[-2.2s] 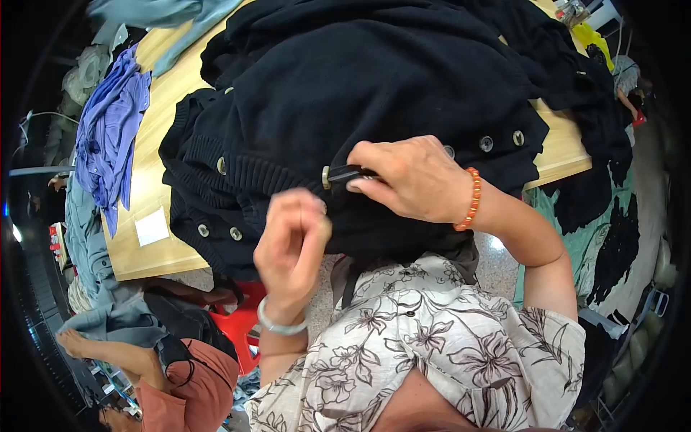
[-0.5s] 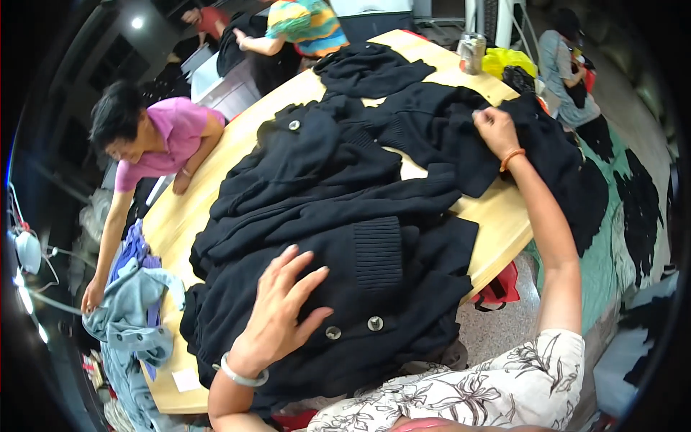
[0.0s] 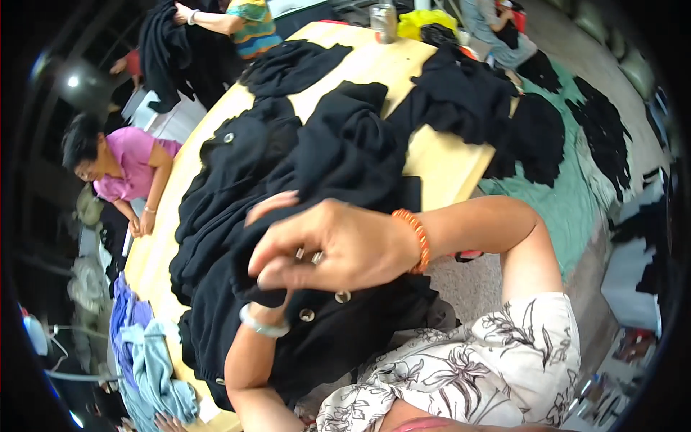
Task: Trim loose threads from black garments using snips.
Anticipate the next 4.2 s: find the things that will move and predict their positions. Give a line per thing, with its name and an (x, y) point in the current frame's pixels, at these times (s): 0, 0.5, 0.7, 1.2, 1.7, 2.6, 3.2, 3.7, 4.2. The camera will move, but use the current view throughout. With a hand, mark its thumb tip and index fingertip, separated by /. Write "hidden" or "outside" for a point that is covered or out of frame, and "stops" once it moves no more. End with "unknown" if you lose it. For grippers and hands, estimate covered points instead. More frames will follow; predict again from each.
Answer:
thread snips: (309, 256) (392, 169) (469, 15) (284, 127) (334, 264) (585, 187) (651, 151) hidden hidden
black buttoned cardigan: (340, 151) (244, 238) (185, 247) (261, 293) (255, 314) (352, 307) (464, 218) (490, 21) (328, 163)
left hand: (290, 231)/(275, 193) (99, 375)/(70, 337) (90, 392)/(72, 365) (166, 342)/(171, 335) (174, 353)/(174, 347) (354, 325)/(339, 299) (315, 178)/(317, 158) unknown
right hand: (278, 279)/(270, 264) (381, 165)/(363, 141) (427, 22)/outside (277, 144)/(275, 114) (311, 282)/(289, 248) (506, 196)/(500, 160) (625, 143)/(624, 121) unknown

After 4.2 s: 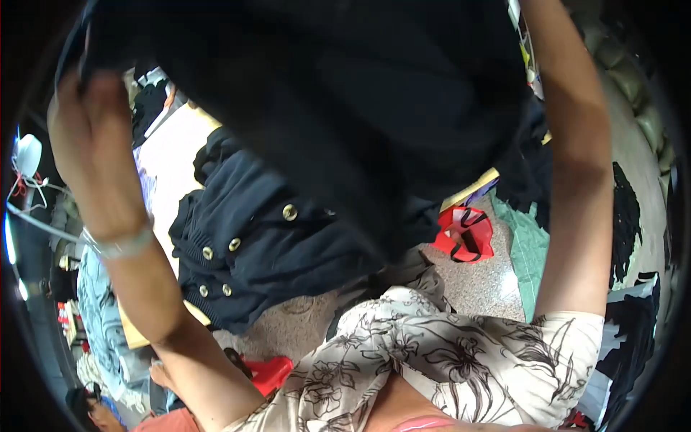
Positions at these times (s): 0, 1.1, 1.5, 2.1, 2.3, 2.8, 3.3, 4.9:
thread snips: hidden hidden hidden (371, 115) (360, 105) (336, 87) (354, 56) (442, 155)
black buttoned cardigan: (356, 97) (308, 201) (305, 217) (296, 214) (278, 211) (301, 192) (274, 181) (276, 216)
left hand: (57, 101)/(68, 72) (145, 256)/(147, 246) (180, 254)/(177, 247) (187, 259)/(188, 249) (190, 277)/(191, 271) (212, 172)/(208, 170) (155, 187)/(150, 176) (231, 275)/(222, 266)
right hand: outside (334, 301)/(321, 296) (425, 81)/(421, 84) (359, 121)/(366, 117) (394, 111)/(413, 119) (328, 99)/(323, 79) (348, 62)/(349, 50) (442, 154)/(431, 146)

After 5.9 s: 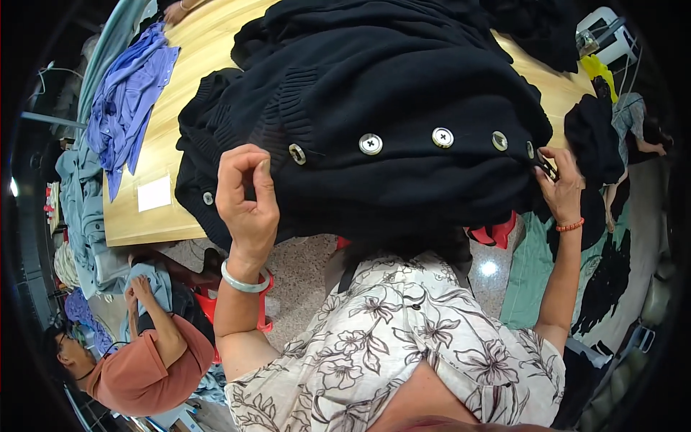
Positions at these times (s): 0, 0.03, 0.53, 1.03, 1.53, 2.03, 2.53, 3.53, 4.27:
thread snips: (546, 166) (546, 166) (549, 174) (470, 164) (462, 166) (422, 164) (323, 178) (323, 191) (402, 165)
left hand: (269, 162)/(266, 161) (271, 165)/(267, 164) (310, 157)/(313, 148) (284, 170)/(281, 161) (317, 157)/(321, 143) (281, 167)/(281, 162) (304, 195)/(296, 193) (315, 203)/(309, 202) (323, 180)/(304, 153)
right hand: (541, 166)/(545, 150) (540, 168)/(545, 151) (539, 168)/(546, 154) (452, 175)/(455, 143) (449, 172)/(445, 147) (408, 183)/(405, 145) (332, 186)/(349, 169) (332, 205)/(350, 194) (386, 173)/(394, 152)

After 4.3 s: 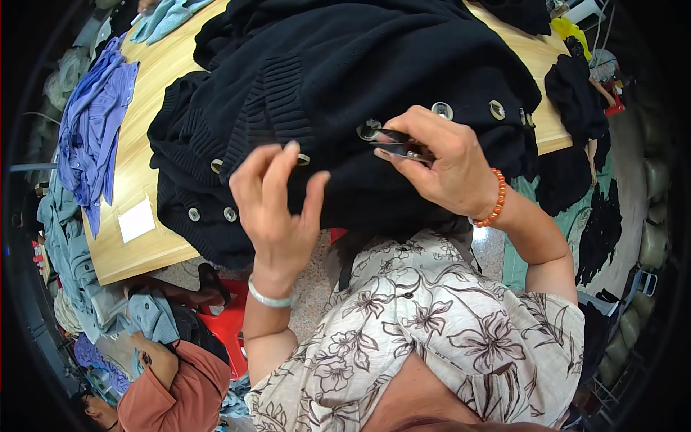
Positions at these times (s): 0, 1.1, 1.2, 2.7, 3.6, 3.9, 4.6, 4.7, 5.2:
thread snips: (402, 146) (396, 192) (397, 194) (466, 135) (428, 159) (442, 167) (494, 171) (481, 174) (438, 180)
black buttoned cardigan: (378, 97) (399, 106) (399, 107) (400, 106) (439, 101) (443, 101) (422, 104) (420, 107) (420, 91)
left hand: (318, 174)/(295, 148) (350, 187)/(359, 156) (354, 189)/(363, 157) (348, 157)/(353, 140) (399, 172)/(417, 125) (406, 172)/(423, 130) (407, 179)/(411, 167) (405, 183)/(410, 171) (408, 179)/(417, 169)
right hand: (386, 156)/(392, 133) (402, 185)/(395, 172) (402, 186)/(395, 174) (448, 140)/(449, 124) (423, 175)/(428, 144) (429, 170)/(437, 151) (475, 168)/(473, 159) (466, 174)/(464, 164) (436, 177)/(435, 160)

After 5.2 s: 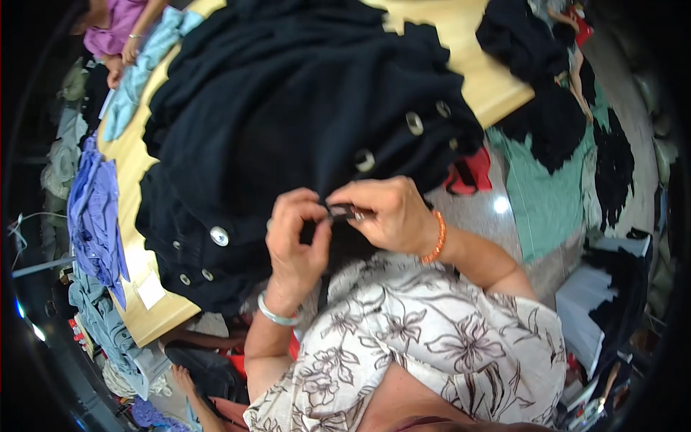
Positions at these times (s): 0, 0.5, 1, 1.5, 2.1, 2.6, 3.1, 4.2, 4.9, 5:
thread snips: (347, 213) (357, 222) (382, 189) (355, 222) (347, 230) (351, 219) (353, 225) (341, 224) (406, 156) (406, 158)
black buttoned cardigan: (302, 135) (307, 154) (305, 156) (307, 160) (303, 163) (307, 155) (312, 163) (310, 155) (317, 146) (316, 144)
left hand: (324, 219)/(320, 211) (331, 225)/(329, 214) (318, 224)/(315, 223) (320, 226)/(315, 225) (324, 225)/(322, 224) (323, 221)/(317, 221) (325, 225)/(321, 221) (326, 240)/(325, 237) (368, 186)/(352, 181) (367, 186)/(351, 180)
right hand: (346, 210)/(336, 196) (350, 225)/(348, 213) (361, 197)/(363, 196) (359, 221)/(337, 199) (352, 225)/(338, 211) (351, 220)/(348, 210) (349, 232)/(347, 216) (351, 236)/(363, 223) (384, 157)/(397, 184) (387, 161)/(397, 187)

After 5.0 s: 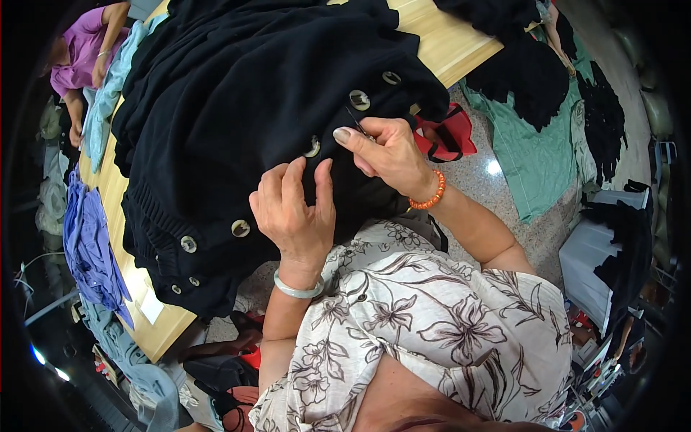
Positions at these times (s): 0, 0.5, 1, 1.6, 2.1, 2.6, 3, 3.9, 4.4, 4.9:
thread snips: (360, 126) (360, 141) (366, 149) (351, 175) (340, 178) (337, 182) (349, 165) (393, 122) (411, 117) (406, 116)
black buttoned cardigan: (265, 130) (269, 126) (267, 127) (260, 127) (258, 129) (262, 143) (259, 128) (239, 138) stops
left hand: (323, 163)/(303, 160) (308, 162)/(295, 149) (301, 168)/(299, 164) (290, 176)/(292, 172) (294, 173)/(296, 169) (307, 186)/(307, 180) (312, 173)/(309, 170) (361, 289)/(356, 286) outside outside
right hand: (337, 133)/(355, 159) (334, 141)/(359, 173) (338, 152)/(357, 177) (343, 194)/(341, 158) (329, 193)/(341, 190) (324, 197)/(331, 203) (330, 178)/(342, 166) (375, 127)/(386, 117) (387, 117)/(389, 113) (386, 111)/(388, 109)

